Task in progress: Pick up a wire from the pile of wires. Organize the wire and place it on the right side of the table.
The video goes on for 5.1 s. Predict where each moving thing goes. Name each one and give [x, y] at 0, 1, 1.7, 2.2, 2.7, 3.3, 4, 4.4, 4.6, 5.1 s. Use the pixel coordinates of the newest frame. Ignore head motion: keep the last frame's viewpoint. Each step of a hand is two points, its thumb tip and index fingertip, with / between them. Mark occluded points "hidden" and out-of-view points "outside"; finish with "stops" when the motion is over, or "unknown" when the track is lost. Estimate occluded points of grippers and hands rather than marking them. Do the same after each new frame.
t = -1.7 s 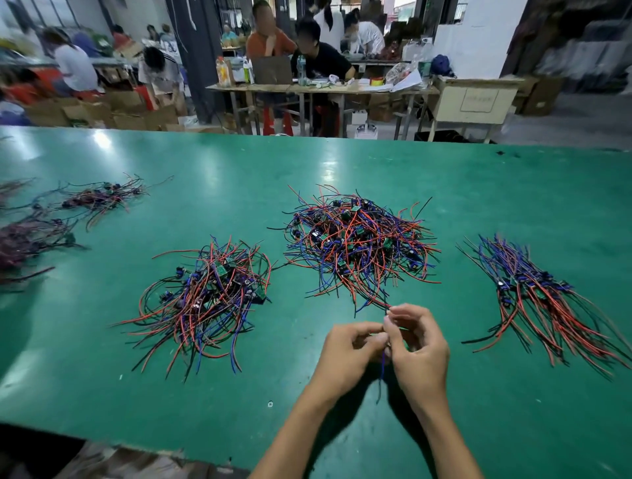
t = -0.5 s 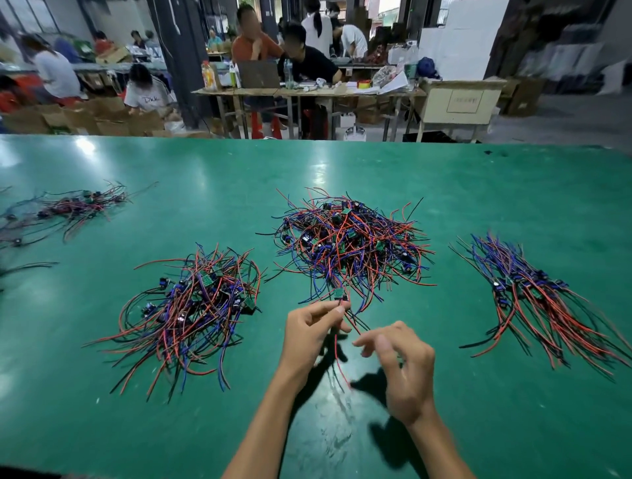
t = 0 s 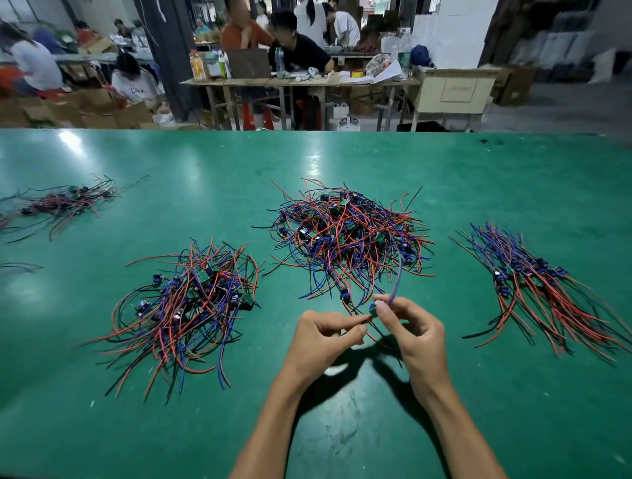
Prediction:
red, black and blue wire with small module: [374, 310] [382, 325] [375, 335] [376, 371] [339, 304] [376, 300] [366, 322] [360, 330] [363, 331] [374, 340]
left hand: [363, 326]/[366, 315] [385, 330]/[375, 301] [376, 328]/[385, 347] [383, 363]/[389, 375] [333, 292]/[333, 294] [343, 298]/[346, 294] [364, 320]/[373, 311] [366, 324]/[366, 338] [368, 326]/[361, 339] [379, 336]/[372, 347]
right hand: [378, 307]/[376, 302] [385, 307]/[389, 291] [377, 314]/[363, 319] [426, 301]/[413, 296] [343, 334]/[348, 323] [398, 294]/[389, 306] [367, 304]/[370, 308] [365, 306]/[352, 314] [367, 305]/[356, 316] [411, 289]/[402, 287]

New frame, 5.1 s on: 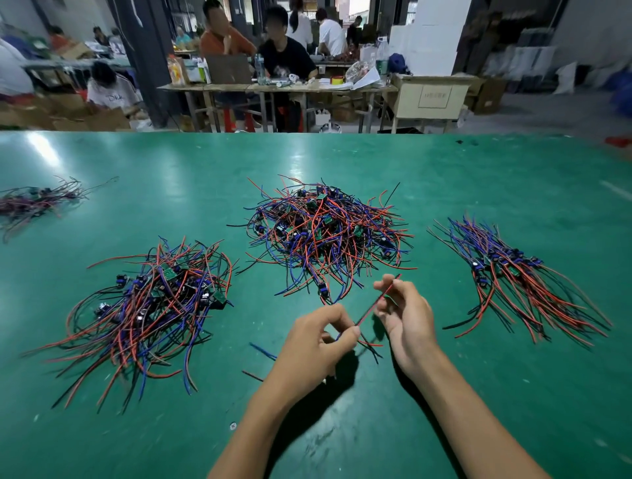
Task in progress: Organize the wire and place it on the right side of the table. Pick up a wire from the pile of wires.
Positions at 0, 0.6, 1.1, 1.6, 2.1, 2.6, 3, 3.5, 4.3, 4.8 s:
red, black and blue wire with small module: [351, 331] [353, 299] [357, 297] [363, 290] [380, 283] [504, 241] [502, 263] hidden hidden hidden
red, black and blue wire with small module: [323, 290] [323, 290] [323, 290] [323, 290] [323, 290] [323, 290] [323, 290] [333, 276] [296, 285] [336, 287]
left hand: [356, 329]/[350, 339] [331, 311]/[336, 315] [326, 310]/[331, 302] [322, 303]/[327, 302] [315, 296]/[312, 301] [289, 289]/[301, 299] [291, 290]/[302, 300] [306, 290]/[323, 310] [285, 280]/[285, 286] [302, 284]/[307, 289]
right hand: [390, 281]/[380, 279] [372, 280]/[365, 289] [379, 277]/[373, 274] [388, 276]/[384, 277] [393, 279]/[403, 274] [513, 238]/[497, 228] [362, 274]/[364, 275] [357, 292]/[354, 289] [308, 327]/[321, 336] [357, 278]/[342, 290]

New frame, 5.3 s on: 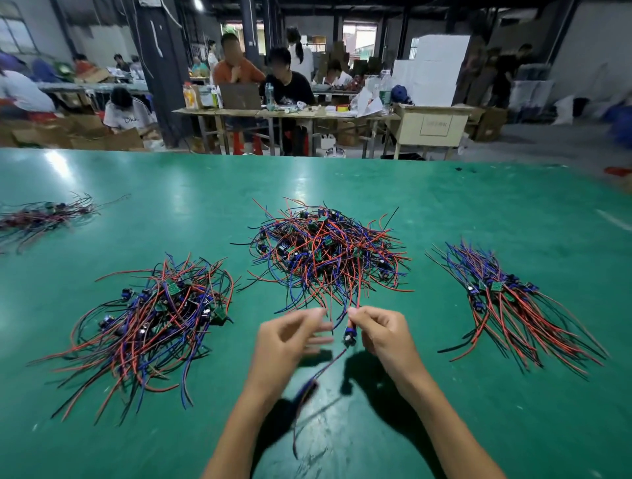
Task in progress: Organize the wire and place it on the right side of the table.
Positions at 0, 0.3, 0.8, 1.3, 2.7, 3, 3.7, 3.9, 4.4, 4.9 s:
red, black and blue wire with small module: [350, 336] [338, 352] [335, 354] [331, 376] [350, 320] [332, 344] [331, 361] [331, 370] [336, 366] [351, 334]
left hand: [320, 313]/[328, 315] [344, 338]/[353, 338] [334, 333]/[344, 339] [343, 354]/[344, 365] [321, 328]/[320, 318] [334, 334]/[330, 315] [331, 343]/[333, 356] [339, 351]/[339, 362] [339, 346]/[352, 360] [333, 358]/[336, 333]
right hand: [347, 305]/[349, 332] [344, 310]/[339, 325] [333, 320]/[319, 324] [359, 307]/[341, 306] [350, 305]/[340, 318] [327, 321]/[326, 333] [332, 326]/[316, 331] [346, 319]/[329, 325] [347, 303]/[332, 306] [367, 296]/[363, 295]

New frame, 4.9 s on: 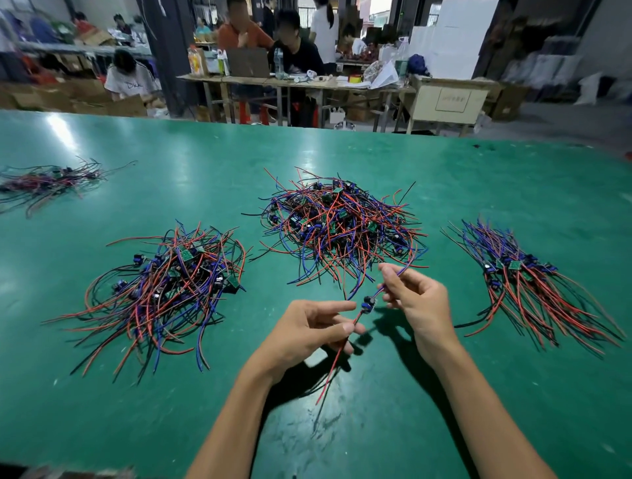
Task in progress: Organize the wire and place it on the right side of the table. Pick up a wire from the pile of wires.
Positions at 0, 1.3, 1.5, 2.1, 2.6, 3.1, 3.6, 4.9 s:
red, black and blue wire with small module: [367, 304] [461, 259] [496, 265] hidden hidden hidden hidden hidden
red, black and blue wire with small module: hidden hidden hidden hidden [343, 277] [355, 290] [343, 281] [324, 286]
left hand: [348, 327]/[351, 303] [338, 295]/[342, 294] [327, 293]/[338, 295] [325, 292]/[337, 294] [321, 282]/[336, 289] [369, 312]/[366, 331] [342, 292]/[342, 282] [317, 274]/[328, 279]
right hand: [385, 268]/[380, 267] [463, 217]/[454, 226] [482, 229]/[504, 238] [404, 277]/[405, 294] [328, 292]/[328, 308] [354, 277]/[355, 293] [358, 281]/[348, 273] [387, 260]/[369, 265]

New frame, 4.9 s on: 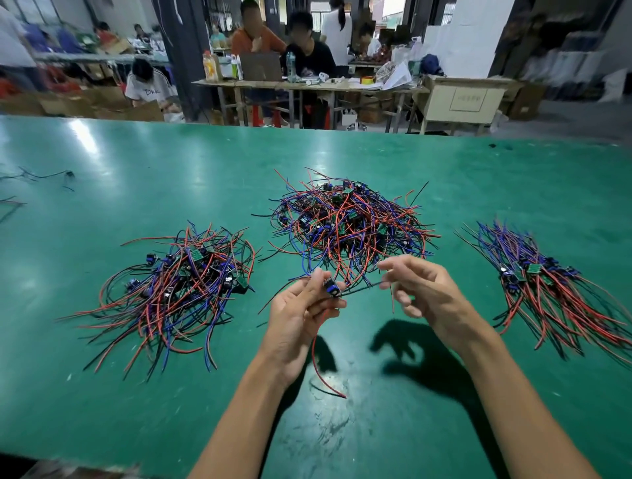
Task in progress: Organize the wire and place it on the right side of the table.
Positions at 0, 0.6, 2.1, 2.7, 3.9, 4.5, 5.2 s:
red, black and blue wire with small module: [332, 287] [336, 284] [279, 267] [345, 275] [346, 323] [354, 349] [326, 299]
left hand: [325, 275]/[336, 280] [326, 273]/[326, 278] [292, 273]/[294, 262] [348, 297]/[341, 267] [352, 305]/[357, 317] [366, 327]/[364, 340] [326, 279]/[339, 279]
right hand: [397, 261]/[378, 267] [318, 314]/[333, 323] [348, 307]/[328, 298] [371, 261]/[361, 275] [353, 287]/[341, 297] [383, 278]/[369, 274] [345, 312]/[341, 307]

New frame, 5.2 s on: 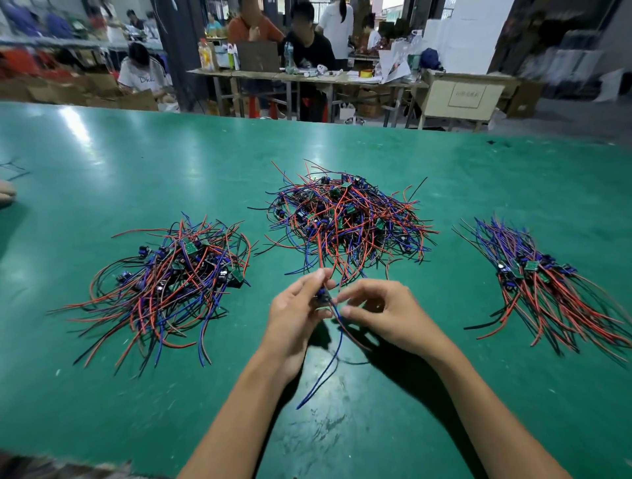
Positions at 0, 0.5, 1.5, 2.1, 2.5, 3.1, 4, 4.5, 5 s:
red, black and blue wire with small module: [323, 294] [328, 281] [355, 304] [347, 307] [351, 317] [361, 339] [370, 282] [370, 275] [469, 251]
left hand: [323, 274]/[337, 274] [320, 272]/[327, 275] [354, 286]/[368, 292] [346, 291]/[361, 293] [351, 301]/[364, 302] [370, 324]/[376, 333] [334, 294]/[339, 290] [327, 288]/[325, 282] [328, 286]/[329, 291]
right hand: [342, 308]/[339, 302] [347, 274]/[343, 278] [349, 276]/[350, 285] [346, 278]/[329, 282] [350, 287]/[334, 290] [393, 269]/[378, 264] [404, 253]/[389, 253] [406, 250]/[398, 246] [494, 218]/[477, 219]

